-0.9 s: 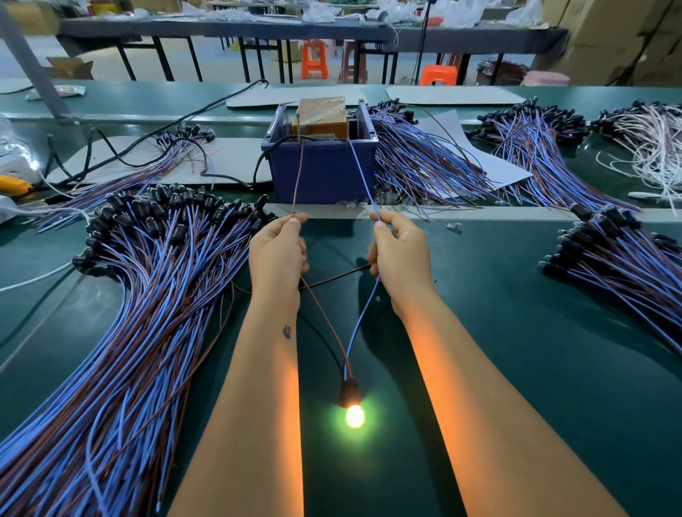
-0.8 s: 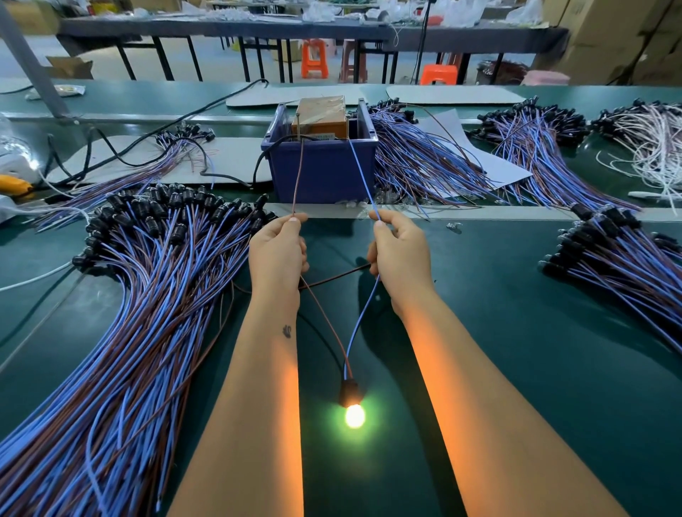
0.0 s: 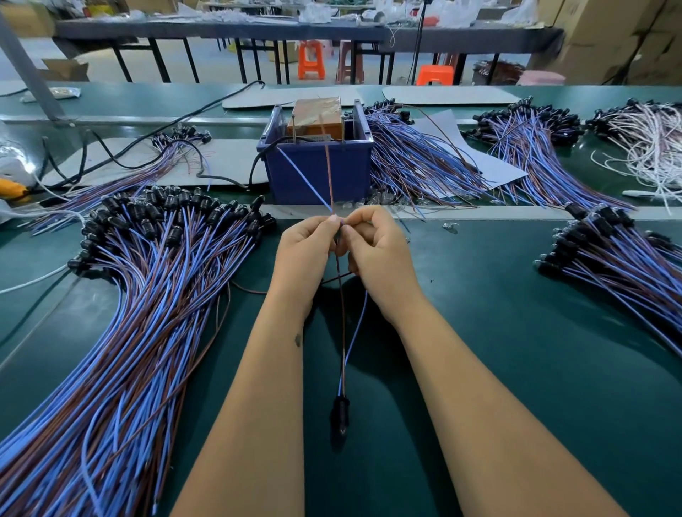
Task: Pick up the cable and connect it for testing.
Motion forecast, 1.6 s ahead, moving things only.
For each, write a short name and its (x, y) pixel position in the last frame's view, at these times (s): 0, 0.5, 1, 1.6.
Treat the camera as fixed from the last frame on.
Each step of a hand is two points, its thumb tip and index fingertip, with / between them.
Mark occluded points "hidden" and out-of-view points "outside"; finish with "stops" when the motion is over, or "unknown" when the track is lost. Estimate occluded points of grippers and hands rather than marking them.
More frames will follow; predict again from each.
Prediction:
blue and brown cable with black bulb socket: (341, 286) (345, 264) (363, 212) outside
left hand: (334, 219)/(348, 234) (298, 213)/(304, 220) (301, 205)/(299, 212) outside
right hand: (344, 230)/(346, 224) (307, 255)/(309, 208) (443, 194)/(417, 205) (671, 220)/(671, 244)

